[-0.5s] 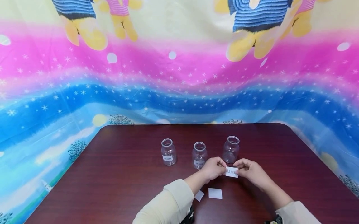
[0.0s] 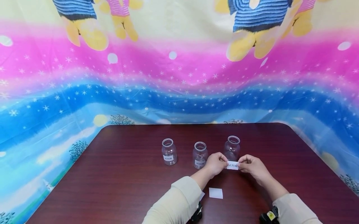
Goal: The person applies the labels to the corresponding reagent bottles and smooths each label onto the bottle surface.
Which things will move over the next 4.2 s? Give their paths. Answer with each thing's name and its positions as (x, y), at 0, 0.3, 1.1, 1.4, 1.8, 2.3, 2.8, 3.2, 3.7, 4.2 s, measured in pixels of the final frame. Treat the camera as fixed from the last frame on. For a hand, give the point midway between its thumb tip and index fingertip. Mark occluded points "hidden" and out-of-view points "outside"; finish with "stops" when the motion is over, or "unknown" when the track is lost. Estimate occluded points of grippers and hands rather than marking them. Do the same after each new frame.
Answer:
white printed label: (233, 166) (234, 161) (233, 158) (234, 157) (233, 158) stops
left hand: (230, 164) (231, 161) (230, 157) (230, 157) (230, 157) (231, 157) (230, 154) (231, 157) (232, 158) (229, 155)
right hand: (240, 164) (241, 160) (240, 157) (241, 156) (239, 151) (238, 150) (239, 152) (238, 154) stops

